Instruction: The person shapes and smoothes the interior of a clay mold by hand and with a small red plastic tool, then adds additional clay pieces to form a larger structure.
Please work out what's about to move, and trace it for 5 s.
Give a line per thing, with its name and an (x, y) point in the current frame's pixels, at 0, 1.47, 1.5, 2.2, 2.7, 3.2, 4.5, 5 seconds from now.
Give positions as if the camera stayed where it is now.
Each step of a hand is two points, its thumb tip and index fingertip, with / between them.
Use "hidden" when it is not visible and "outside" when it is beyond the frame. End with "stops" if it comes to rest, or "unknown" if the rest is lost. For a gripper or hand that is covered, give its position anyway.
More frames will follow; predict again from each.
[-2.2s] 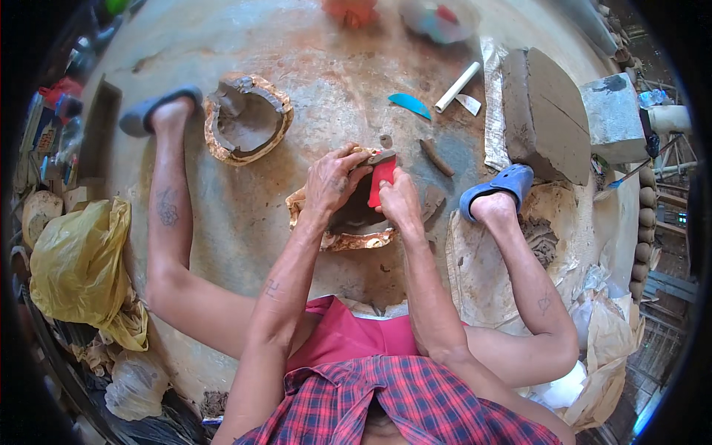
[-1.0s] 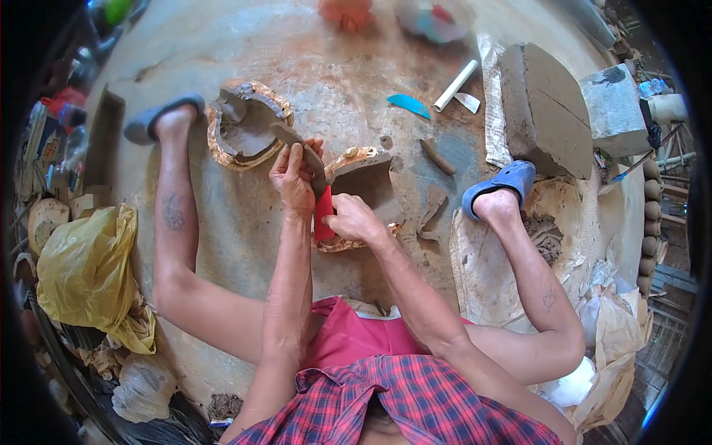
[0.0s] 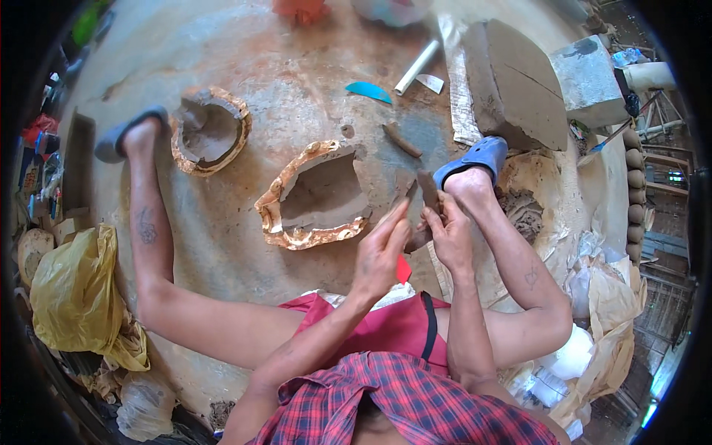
curved dark brown tool: (402, 141) (402, 141) (402, 141) (402, 141) (381, 84) (385, 72) stops
hand-sized piece of gray clay: (409, 192) (426, 210) (422, 207) (331, 227) (304, 231) (327, 212) hidden (431, 149)
left hand: (398, 223)/(400, 207) (268, 178)/(258, 170) (268, 178)/(253, 168) (320, 195)/(331, 185) (298, 202)/(307, 199) (293, 164)/(331, 173) (375, 173)/(384, 150) (293, 147)/(250, 130)
right hand: (426, 210)/(430, 188) (422, 216)/(421, 208) (427, 213)/(428, 205) (398, 171)/(403, 160) (385, 94)/(387, 86) (321, 197)/(321, 166) (411, 208)/(439, 153) (414, 149)/(423, 148)

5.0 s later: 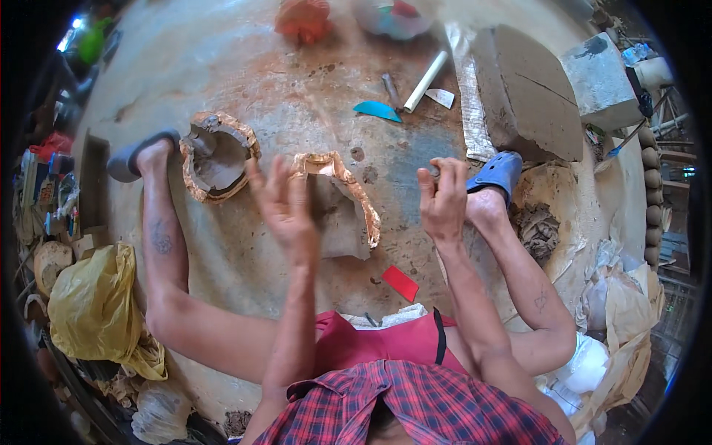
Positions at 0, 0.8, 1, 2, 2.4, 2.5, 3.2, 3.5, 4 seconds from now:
hand-sized piece of gray clay: (434, 175) hidden hidden (410, 173) stops
left hand: (294, 181)/(252, 164) (281, 197)/(272, 182) (270, 191)/(264, 180) (270, 193)/(272, 184) (270, 192)/(272, 182) (264, 192)/(268, 185) stops
right hand: (418, 174)/(428, 171) (375, 219)/(402, 186) (407, 138)/(434, 116) (416, 177)/(406, 151) (371, 150)/(391, 105) (369, 137)/(394, 89) (392, 124)/(425, 87) (407, 118)/(441, 87) (391, 136)/(425, 100)

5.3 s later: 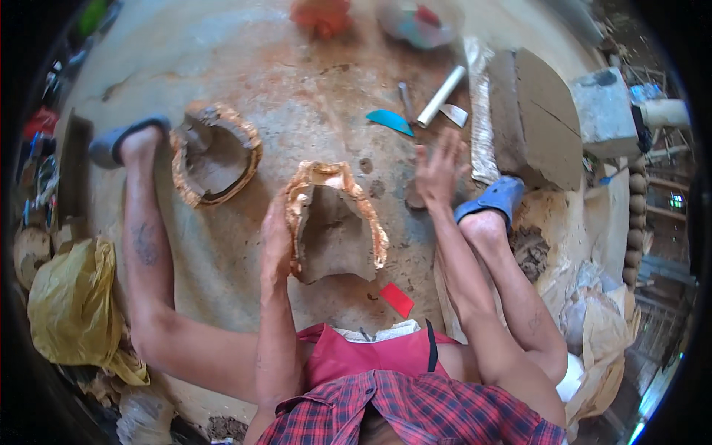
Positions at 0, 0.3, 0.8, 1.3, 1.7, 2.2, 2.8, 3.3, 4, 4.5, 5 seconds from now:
U-shaped clay-lined mold half: (336, 221) (340, 223) (350, 245) (350, 245) (350, 245) (350, 243) (342, 240) (356, 234) (348, 237) (359, 236) (354, 239)
hand-sized piece of gray clay: (415, 195) (422, 191) (430, 191) (350, 185) (345, 191) (348, 194) (347, 197) (347, 197) (347, 197) (354, 189) (353, 186)
left hand: (281, 194)/(292, 186) (296, 200)/(300, 193) (300, 205)/(284, 188) (331, 194)/(322, 177) (336, 199)/(325, 186) (332, 198)/(317, 187) (315, 223)/(307, 208) stops
right hand: (420, 150)/(449, 131) (432, 179)/(443, 172) (436, 196)/(443, 185) (365, 191)/(371, 174) (356, 197)/(364, 185) (355, 182)/(360, 173) (381, 165)/(389, 111) (359, 159)/(370, 112) (356, 160)/(364, 127) (348, 190)/(359, 178) (353, 189)/(362, 179)

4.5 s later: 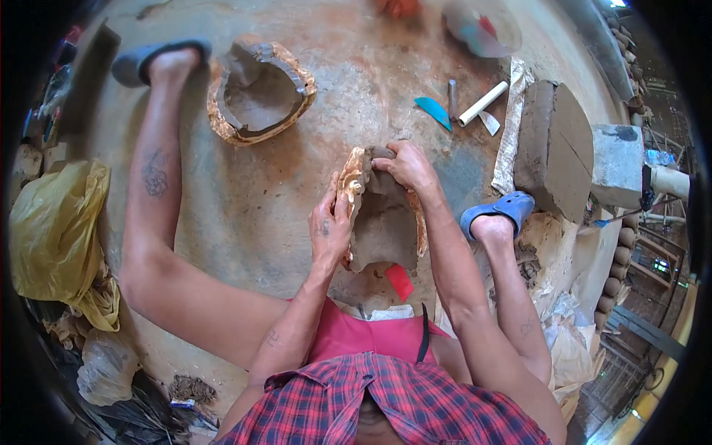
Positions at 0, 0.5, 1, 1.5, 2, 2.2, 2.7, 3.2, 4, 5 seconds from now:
small lump of clay: hidden hidden hidden hidden hidden hidden (433, 134) (348, 208) (319, 197) (330, 194)
left hand: (341, 194)/(332, 176) (341, 189)/(333, 171) (342, 192)/(333, 174) (339, 190)/(333, 172) (344, 183)/(349, 170) (323, 181)/(322, 172) (331, 186)/(328, 174) (347, 192)/(351, 208) (330, 181)/(324, 195) (346, 184)/(333, 190)
right hand: (373, 164)/(385, 155) (377, 164)/(386, 157) (384, 148)/(379, 133) (396, 173)/(398, 156) (366, 193)/(365, 178) (403, 166)/(409, 158) (428, 144)/(431, 141) (354, 213)/(353, 196) (384, 165)/(381, 159) (387, 175)/(382, 148)

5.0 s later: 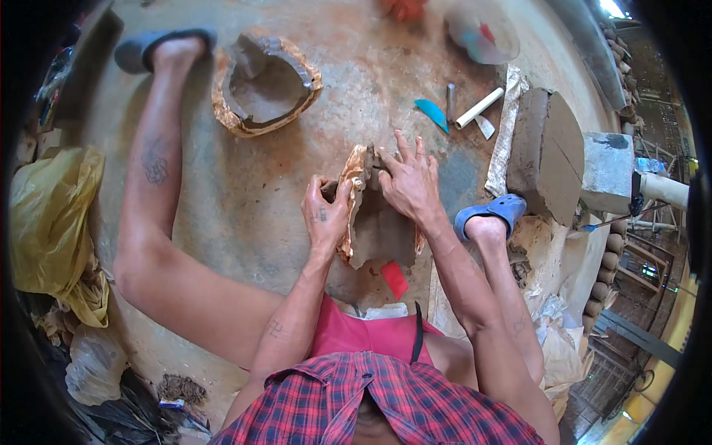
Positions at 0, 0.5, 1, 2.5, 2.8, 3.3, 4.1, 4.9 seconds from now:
red plastic scraper: (394, 279) (394, 279) (394, 279) (394, 279) (394, 279) (396, 273) (394, 155) (391, 153)
small lump of clay: (329, 190) (329, 188) (327, 187) (325, 186) (326, 184) (325, 174) (345, 162) (343, 159)
left hand: (346, 181)/(332, 187) (346, 179)/(331, 188) (348, 177)/(335, 186) (348, 180)/(335, 187) (346, 177)/(332, 183) (347, 169)/(332, 168) (369, 178)/(353, 146) (369, 179)/(351, 147)
right hand: (386, 174)/(382, 147) (380, 182)/(376, 152) (381, 195)/(380, 158) (402, 178)/(426, 136) (439, 219)/(442, 210) (405, 279)/(410, 266) (402, 159)/(393, 146) (401, 159)/(391, 144)

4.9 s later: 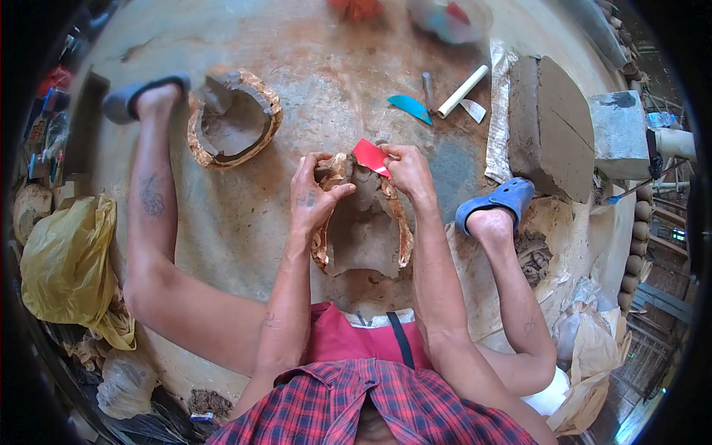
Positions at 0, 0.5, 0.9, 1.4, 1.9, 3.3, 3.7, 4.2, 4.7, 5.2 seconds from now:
red plastic scraper: (373, 158) (366, 162) (352, 194) (387, 155) (384, 178) (414, 304) stops
small lump of clay: (322, 174) (318, 174) (319, 175) (332, 183) (366, 188) hidden hidden hidden (412, 261) (415, 261)
left hand: (350, 189)/(327, 160) (351, 188)/(326, 158) (345, 180)/(327, 158) (336, 189)/(341, 179) (378, 196)/(362, 181) (441, 202)/(457, 171) (476, 265)/(482, 179) (440, 282)/(473, 174) (371, 231)/(422, 154) (345, 244)/(416, 167)
right hand: (385, 162)/(374, 148) (381, 163)/(367, 151) (367, 183)/(354, 176) (398, 156)/(391, 146) (388, 173)/(378, 165) (458, 272)/(455, 183) (507, 309)/(502, 196) (475, 317)/(499, 188) (462, 243)/(464, 146) (424, 263)/(449, 167)

